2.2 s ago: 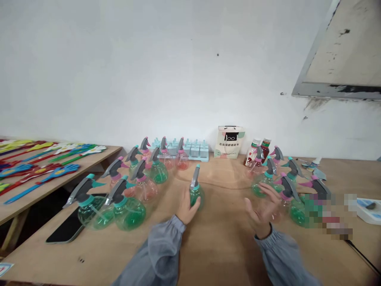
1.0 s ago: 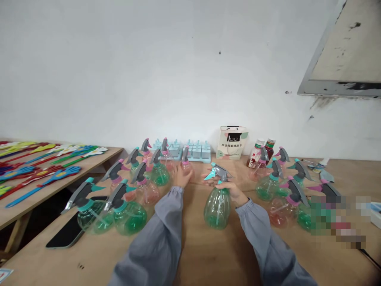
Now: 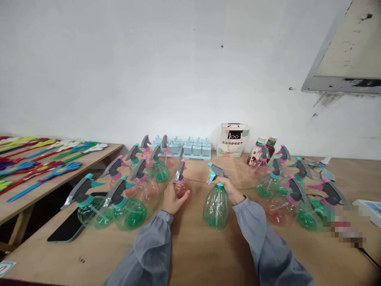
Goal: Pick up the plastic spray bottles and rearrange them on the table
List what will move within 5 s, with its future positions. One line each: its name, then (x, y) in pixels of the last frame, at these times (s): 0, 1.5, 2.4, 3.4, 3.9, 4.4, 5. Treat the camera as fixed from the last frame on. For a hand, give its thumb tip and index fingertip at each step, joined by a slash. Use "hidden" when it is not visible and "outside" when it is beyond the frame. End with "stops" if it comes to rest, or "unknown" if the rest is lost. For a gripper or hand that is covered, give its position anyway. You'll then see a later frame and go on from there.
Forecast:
green spray bottle: (216, 201) (230, 177) (240, 161) stops
pink spray bottle: (180, 184) (181, 184) (182, 184) (205, 196) (209, 194) (217, 196) (219, 203)
green spray bottle: (129, 209) (129, 209) (129, 209) (129, 209) (129, 209) (160, 195) (186, 183)
left hand: (187, 191)/(178, 180) (187, 191)/(178, 179) (188, 191)/(179, 180) (209, 211)/(203, 188) (129, 197)/(92, 198) unknown
right hand: (213, 181)/(206, 177) (227, 167)/(227, 164) (232, 164)/(249, 159) (198, 190)/(203, 167) (206, 181)/(206, 171) (215, 178)/(208, 174) (214, 181)/(207, 178)

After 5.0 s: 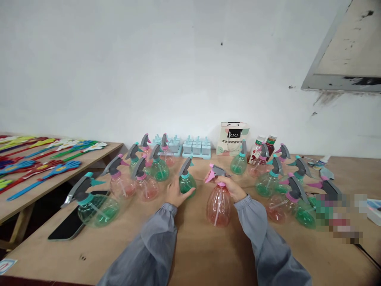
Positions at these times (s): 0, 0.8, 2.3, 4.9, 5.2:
pink spray bottle: (218, 201) (215, 202) (238, 178) (248, 178) (248, 178)
green spray bottle: (186, 181) (186, 181) (186, 181) (221, 202) (219, 203)
pink spray bottle: (146, 184) (146, 184) (146, 184) (164, 183) (177, 183)
left hand: (193, 189)/(182, 175) (192, 188)/(182, 175) (192, 188)/(182, 174) (172, 180)/(166, 178) (185, 186)/(178, 178)
right hand: (214, 179)/(207, 176) (214, 180)/(208, 176) (236, 162)/(234, 162) (216, 179)/(210, 175) (216, 180)/(209, 177)

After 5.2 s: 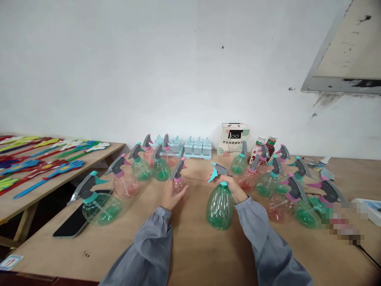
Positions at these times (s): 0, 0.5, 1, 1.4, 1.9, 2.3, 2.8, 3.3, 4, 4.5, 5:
green spray bottle: (220, 202) (216, 202) (216, 201) (214, 196) (216, 193) (249, 199) (253, 197) stops
pink spray bottle: (178, 183) (178, 183) (179, 183) (179, 182) (179, 182) (179, 183) (179, 182) (180, 182) (184, 182) (208, 191) (210, 197)
green spray bottle: (161, 167) (161, 167) (161, 167) (161, 167) (161, 167) (161, 167) (161, 167) (161, 167) (161, 167) (161, 167) (167, 174)
left hand: (186, 185)/(179, 178) (185, 185)/(179, 178) (185, 185)/(180, 177) (185, 185)/(180, 177) (185, 185)/(180, 178) (186, 184)/(180, 178) (186, 184)/(180, 179) (187, 185)/(181, 179) (187, 187)/(185, 179) (202, 204)/(201, 185) unknown
right hand: (216, 180)/(210, 176) (215, 180)/(209, 178) (216, 178)/(212, 178) (217, 174)/(215, 174) (219, 172)/(216, 167) (250, 182)/(250, 176) (253, 185)/(256, 181) (251, 186)/(268, 179) (252, 209)/(264, 203) (199, 183)/(204, 166) (205, 179)/(202, 173)

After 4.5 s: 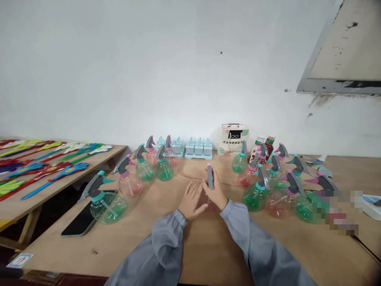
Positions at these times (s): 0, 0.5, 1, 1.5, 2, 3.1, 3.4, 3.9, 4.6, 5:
pink spray bottle: (211, 188) (212, 193) (215, 198) (218, 197) (218, 196) (220, 184) (224, 178) (223, 161) (223, 158) (223, 158)
green spray bottle: (164, 167) (171, 173) (176, 179) (181, 181) (182, 181) (182, 182) (183, 182) (183, 182) (187, 182) (200, 188)
right hand: (202, 181)/(206, 165) (207, 177)/(204, 172) (209, 181)/(202, 176) (211, 180)/(208, 179) (214, 178)/(209, 177) (216, 169)/(215, 166) (220, 169)/(222, 165) (217, 167)/(228, 158) (218, 168)/(230, 163) (195, 179)/(203, 163)

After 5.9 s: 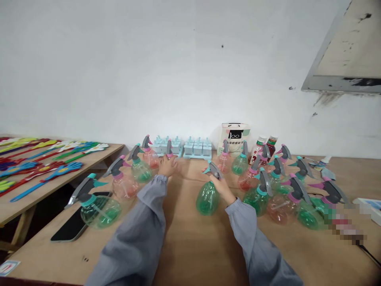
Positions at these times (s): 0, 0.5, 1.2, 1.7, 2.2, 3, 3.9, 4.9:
green spray bottle: (208, 195) (214, 204) (209, 202) (206, 201) (208, 200) (227, 178) stops
pink spray bottle: (170, 160) (174, 183) (174, 184) (174, 184) (174, 184) (174, 184) (176, 184) (198, 210)
left hand: (176, 162)/(176, 157) (182, 195)/(180, 179) (181, 195)/(179, 180) (181, 194)/(179, 180) (181, 195)/(179, 180) (181, 194)/(179, 179) (182, 195)/(180, 179) (170, 213)/(166, 207)
right hand: (206, 176)/(202, 170) (210, 183)/(201, 179) (211, 181)/(203, 178) (211, 179)/(208, 178) (212, 179)/(208, 177) (227, 164)/(227, 163) (221, 180)/(236, 171) (199, 190)/(195, 184)

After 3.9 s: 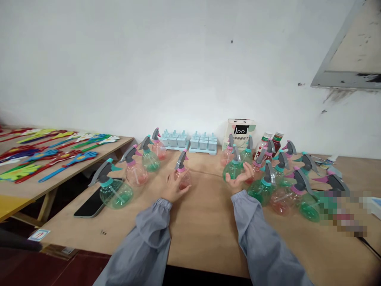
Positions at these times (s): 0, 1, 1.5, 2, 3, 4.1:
pink spray bottle: (183, 174) (205, 195) (215, 200) (211, 196) (204, 193) (240, 197)
green spray bottle: (114, 190) (114, 190) (142, 188) (166, 187) (169, 186) (171, 184)
left hand: (189, 185)/(187, 170) (178, 197)/(176, 190) unknown
right hand: (225, 171)/(240, 164) (205, 178)/(202, 173) (209, 183)/(199, 178) (211, 177)/(204, 174) (210, 177)/(207, 174) (236, 179)/(245, 170)

